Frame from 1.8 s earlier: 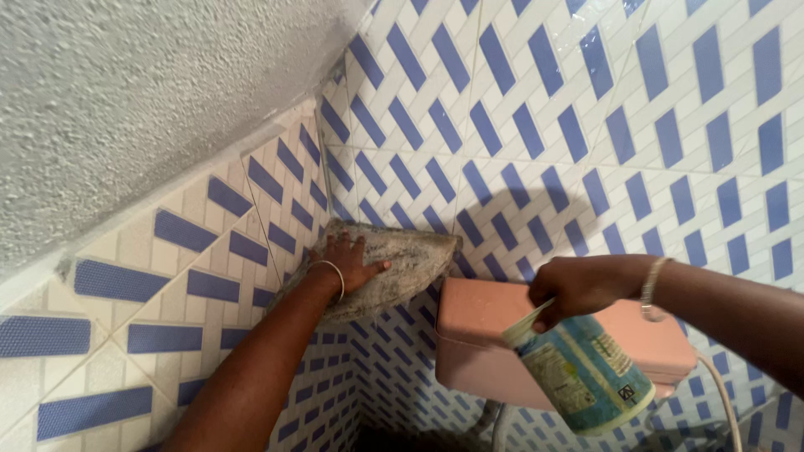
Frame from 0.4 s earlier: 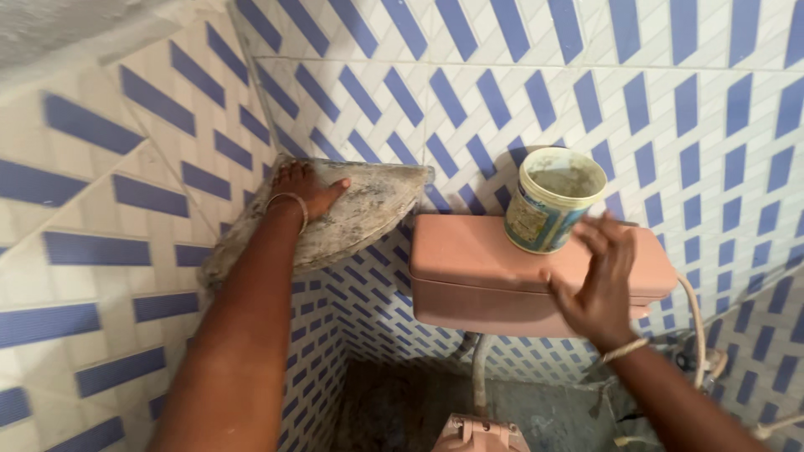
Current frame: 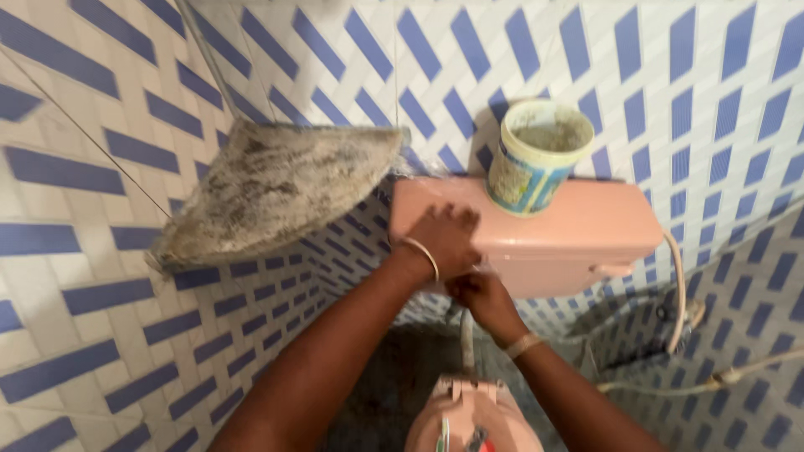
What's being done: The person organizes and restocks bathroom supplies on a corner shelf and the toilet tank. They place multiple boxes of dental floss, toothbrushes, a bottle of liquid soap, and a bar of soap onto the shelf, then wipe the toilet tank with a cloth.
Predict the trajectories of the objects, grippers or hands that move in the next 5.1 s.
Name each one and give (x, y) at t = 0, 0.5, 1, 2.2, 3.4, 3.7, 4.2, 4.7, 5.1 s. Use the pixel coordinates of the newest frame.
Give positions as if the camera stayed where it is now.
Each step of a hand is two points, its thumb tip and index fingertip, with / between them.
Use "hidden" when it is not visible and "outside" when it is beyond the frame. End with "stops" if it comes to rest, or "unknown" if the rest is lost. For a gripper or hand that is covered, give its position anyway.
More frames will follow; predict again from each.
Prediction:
pink and white soap packet: hidden outside outside (454, 375) (430, 336) (326, 292) (176, 234) (205, 206) (214, 194)
black razor: hidden outside outside (411, 417) outside outside hidden hidden hidden
left hand: (480, 259)/(475, 214) (407, 335)/(409, 334) outside/(415, 451) (417, 440)/(411, 438) (415, 351)/(416, 322) (322, 314)/(325, 292) (181, 250)/(194, 238) (206, 222)/(216, 214) (222, 211)/(230, 209)
right hand: (454, 285)/(449, 277) (451, 330)/(454, 328) outside (457, 397)/(459, 381) (444, 348)/(441, 327) (364, 284)/(357, 271) (222, 277)/(218, 263) (314, 175)/(358, 133) (260, 213)/(245, 171)

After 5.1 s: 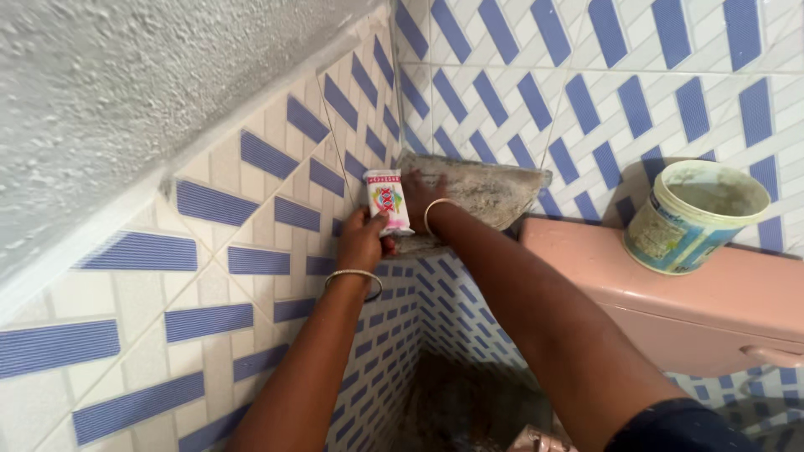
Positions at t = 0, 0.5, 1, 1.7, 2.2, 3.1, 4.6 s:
pink and white soap packet: (387, 202) (385, 197) (382, 197) (401, 184) (408, 168) hidden hidden
left hand: (385, 216)/(388, 215) (380, 202)/(385, 206) (378, 205)/(379, 204) (397, 187)/(399, 197) (418, 188)/(393, 176) outside outside
right hand: (399, 222)/(392, 184) (485, 206)/(521, 164) (389, 202)/(390, 164) (473, 201)/(502, 176) (492, 205)/(528, 184) outside outside

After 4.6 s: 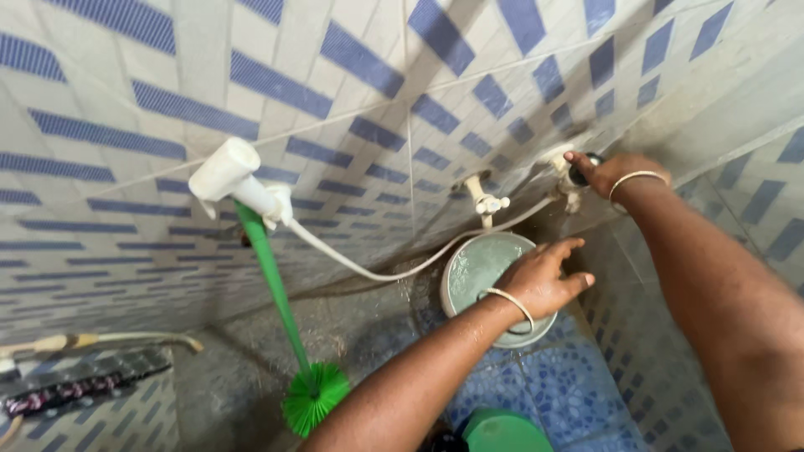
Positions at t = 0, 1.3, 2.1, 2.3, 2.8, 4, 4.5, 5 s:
black razor: hidden hidden outside outside outside (307, 441) outside outside
dark round tap knob: (584, 168) (690, 166) hidden hidden hidden hidden hidden hidden
left hand: (585, 280)/(573, 240) (542, 287)/(528, 252) outside outside (323, 446)/(309, 442) (327, 436)/(325, 433) outside/(325, 451) outside
right hand: (572, 166)/(606, 175) (657, 138)/(711, 138) (292, 423)/(301, 420) (306, 445)/(317, 444) (331, 407)/(329, 395) (322, 432)/(325, 414) (293, 421)/(300, 404) (292, 433)/(296, 422)

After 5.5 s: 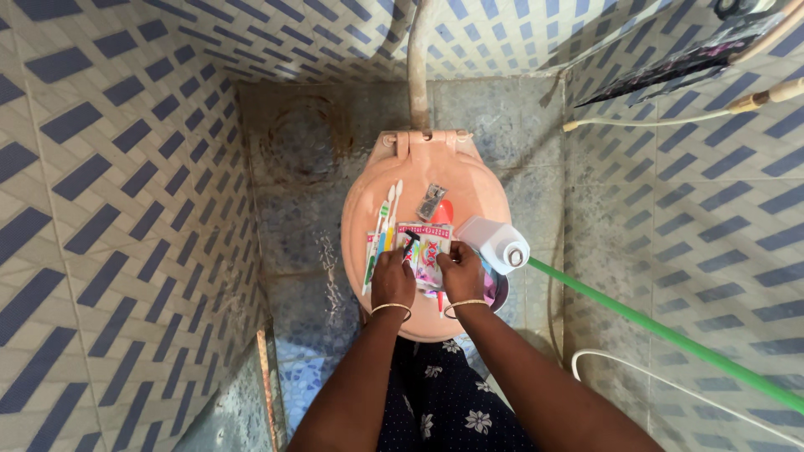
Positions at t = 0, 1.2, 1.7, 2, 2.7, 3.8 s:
black razor: (408, 244) hidden hidden hidden hidden (405, 267)

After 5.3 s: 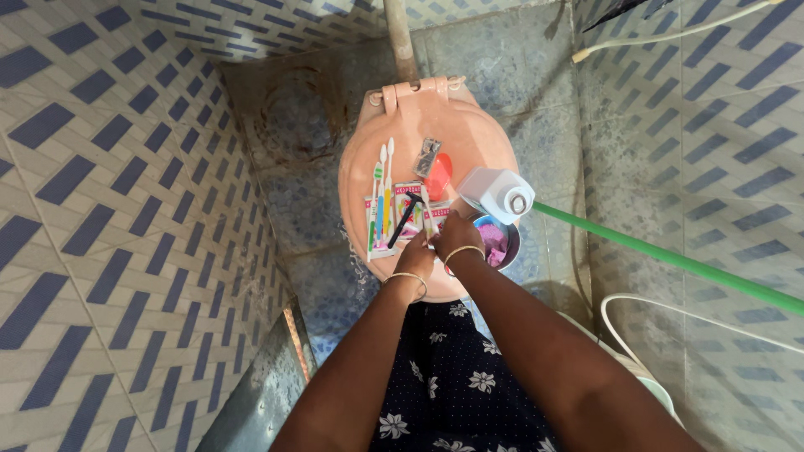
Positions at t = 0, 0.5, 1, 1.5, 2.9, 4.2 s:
pink and white soap packet: (438, 222) (433, 224) (405, 225) (198, 101) hidden hidden
red and white toothbrush: (430, 211) (438, 210) (436, 199) (246, 146) hidden (453, 221)
left hand: (436, 249)/(438, 231) (441, 252)/(438, 227) (402, 237)/(393, 207) (199, 137)/(170, 59) unknown
right hand: (436, 239)/(453, 225) (441, 239)/(450, 229) (435, 218)/(432, 224) (215, 223)/(154, 126) unknown

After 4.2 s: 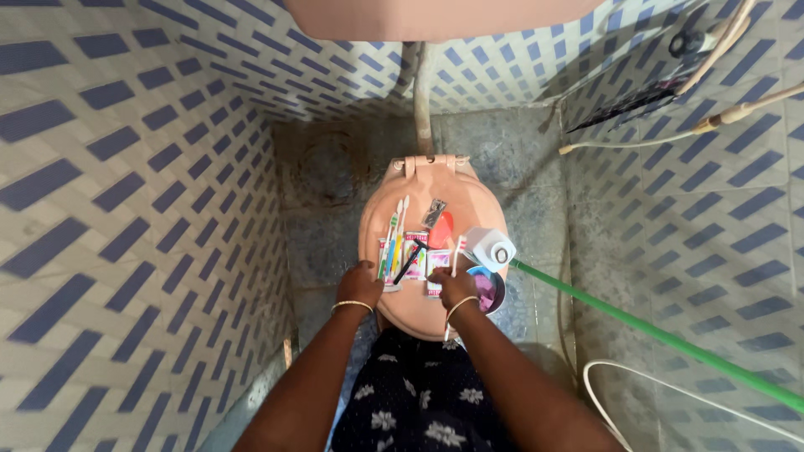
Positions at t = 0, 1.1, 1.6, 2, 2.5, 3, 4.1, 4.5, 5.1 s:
black razor: (410, 260) (404, 254) (405, 241) (399, 237) hidden hidden outside outside hidden
red and white toothbrush: (455, 266) (422, 252) (421, 235) (417, 203) (337, 172) outside outside hidden hidden
bunch of colorful toothbrushes: (393, 240) (399, 225) (383, 228) (368, 233) (305, 172) outside outside outside hidden
left hand: (379, 280)/(371, 263) (404, 242)/(392, 235) (390, 240)/(386, 231) (373, 221)/(378, 214) (292, 152)/(313, 146) (92, 54)/outside outside outside (92, 15)/outside
right hand: (433, 275)/(433, 274) (407, 261)/(411, 267) (410, 242)/(404, 243) (398, 227)/(396, 217) (311, 212)/(307, 182) outside outside outside outside

